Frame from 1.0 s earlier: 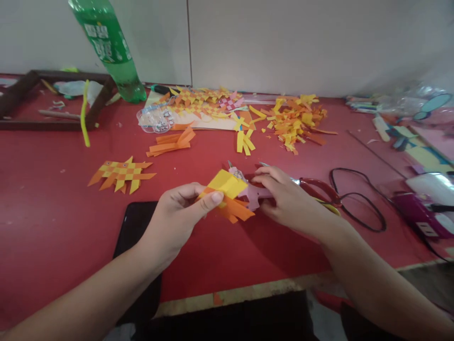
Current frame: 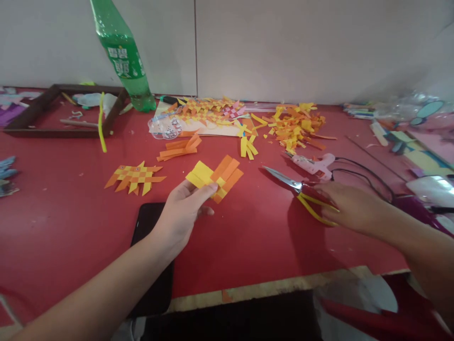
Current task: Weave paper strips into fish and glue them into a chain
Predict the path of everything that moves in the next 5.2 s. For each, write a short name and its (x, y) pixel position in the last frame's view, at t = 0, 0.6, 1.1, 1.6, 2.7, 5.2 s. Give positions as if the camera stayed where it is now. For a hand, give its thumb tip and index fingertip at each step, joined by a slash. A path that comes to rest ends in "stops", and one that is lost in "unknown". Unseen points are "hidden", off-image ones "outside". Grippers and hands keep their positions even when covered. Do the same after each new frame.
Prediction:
yellow and orange woven paper piece: (216, 180) (205, 174) (209, 181) (210, 179) (215, 184) (214, 186)
scissors with red and yellow handles: (284, 187) (258, 183) (263, 185) (266, 184) (268, 187) (269, 191)
left hand: (219, 181)/(214, 182) (212, 174)/(208, 179) (216, 179)/(209, 180) (215, 179)/(210, 180) (218, 184)/(215, 188) (220, 185)/(216, 189)

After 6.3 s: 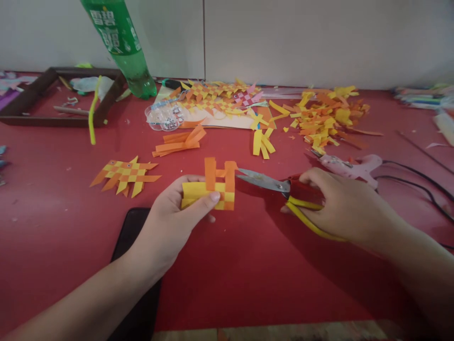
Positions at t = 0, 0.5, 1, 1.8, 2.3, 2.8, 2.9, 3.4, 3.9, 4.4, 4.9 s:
yellow and orange woven paper piece: (216, 191) (220, 207) (222, 199) (264, 211) (256, 211) (256, 210) (255, 211) (245, 273) (263, 219) (255, 216) (257, 234)
scissors with red and yellow handles: (288, 190) (285, 201) (286, 203) (303, 200) stops
left hand: (219, 191)/(209, 188) (225, 207)/(207, 163) (231, 207)/(214, 170) (194, 211)/(180, 176) (168, 224)/(158, 199) (169, 224)/(169, 203) (169, 221)/(167, 198) (262, 245)/(260, 220) (249, 212)/(242, 198) (251, 222)/(238, 212) (253, 231)/(247, 221)
right hand: (283, 203)/(302, 187) (285, 212)/(298, 194) (298, 216)/(295, 200) (283, 211)/(295, 223) (271, 210)/(284, 218) (272, 214)/(283, 219) (273, 215)/(285, 221) (253, 254)/(269, 257) (271, 215)/(275, 223) (265, 222)/(259, 215) (269, 214)/(269, 207)

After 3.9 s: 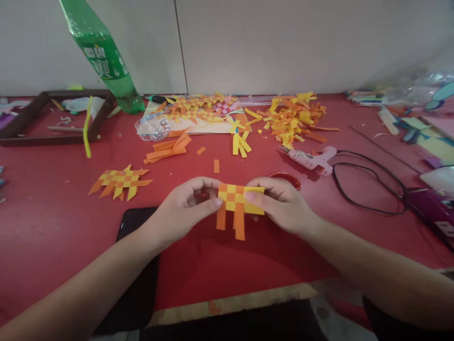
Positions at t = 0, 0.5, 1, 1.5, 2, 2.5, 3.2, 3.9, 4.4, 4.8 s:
yellow and orange woven paper piece: (237, 203) (231, 201) (234, 215) (232, 210) (231, 211) (231, 210) (230, 214) stops
left hand: (225, 198)/(221, 189) (228, 206)/(218, 200) (231, 213)/(227, 208) (232, 210)/(225, 208) (232, 206)/(229, 206) (230, 205)/(229, 205) (227, 205)/(226, 201) (233, 219)/(231, 201) (227, 220)/(235, 205) (230, 219)/(233, 200)
right hand: (240, 197)/(247, 205) (237, 204)/(235, 201) (242, 199)/(241, 193) (240, 200)/(236, 200) (239, 207)/(235, 210) (237, 205)/(234, 210) (238, 209)/(235, 214) (239, 203)/(237, 208) (238, 213)/(233, 214) (239, 214)/(233, 215)

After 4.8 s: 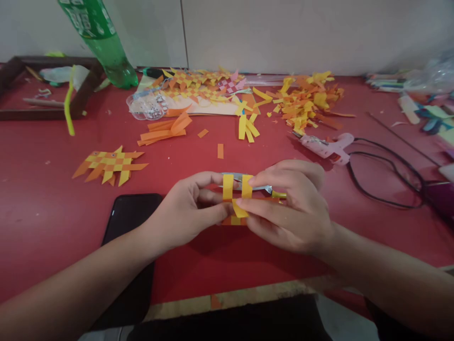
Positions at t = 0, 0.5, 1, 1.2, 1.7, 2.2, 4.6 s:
yellow and orange woven paper piece: (236, 205) (236, 196) (209, 165) (205, 162) (197, 163) (203, 162) (213, 166)
scissors with red and yellow handles: (271, 190) (271, 190) (269, 185) (271, 186) (296, 159) (277, 179) hidden
left hand: (237, 210)/(240, 188) (236, 198)/(227, 178) (207, 166)/(194, 164) (201, 161)/(189, 162) (195, 159)/(185, 162) (200, 161)/(185, 154) (207, 166)/(194, 152)
right hand: (247, 205)/(241, 205) (253, 186)/(253, 186) (292, 194)/(276, 177) (296, 190)/(285, 182) (286, 171)/(297, 162) (262, 190)/(291, 172) unknown

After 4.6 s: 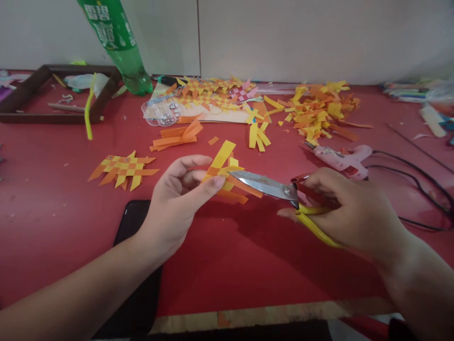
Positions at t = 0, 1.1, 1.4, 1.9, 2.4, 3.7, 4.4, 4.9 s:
left hand: (220, 177)/(208, 163) (225, 181)/(212, 169) (225, 181)/(211, 169) (224, 181)/(211, 169) (226, 185)/(215, 173) (221, 179)/(209, 170) (227, 182)/(215, 173) (228, 184)/(216, 174)

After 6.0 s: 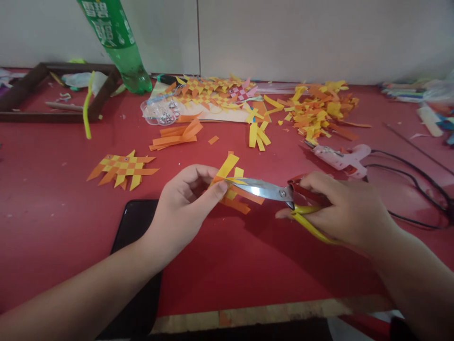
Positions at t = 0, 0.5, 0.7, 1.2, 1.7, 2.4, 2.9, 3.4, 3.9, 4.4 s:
left hand: (228, 183)/(222, 182) (227, 182)/(227, 189) (228, 182)/(228, 187) (229, 186)/(231, 190) (227, 186)/(231, 189) (228, 185)/(223, 195) (230, 186)/(226, 191) (228, 185)/(226, 192) (226, 184)/(222, 190) (221, 178)/(213, 188)
right hand: (279, 215)/(304, 194) (279, 214)/(304, 200) (280, 217)/(305, 200) (285, 225)/(308, 201) (284, 225)/(307, 200) (282, 221)/(306, 200) (284, 218)/(305, 194) (282, 218)/(304, 196) (279, 210)/(309, 204) (280, 209)/(311, 196)

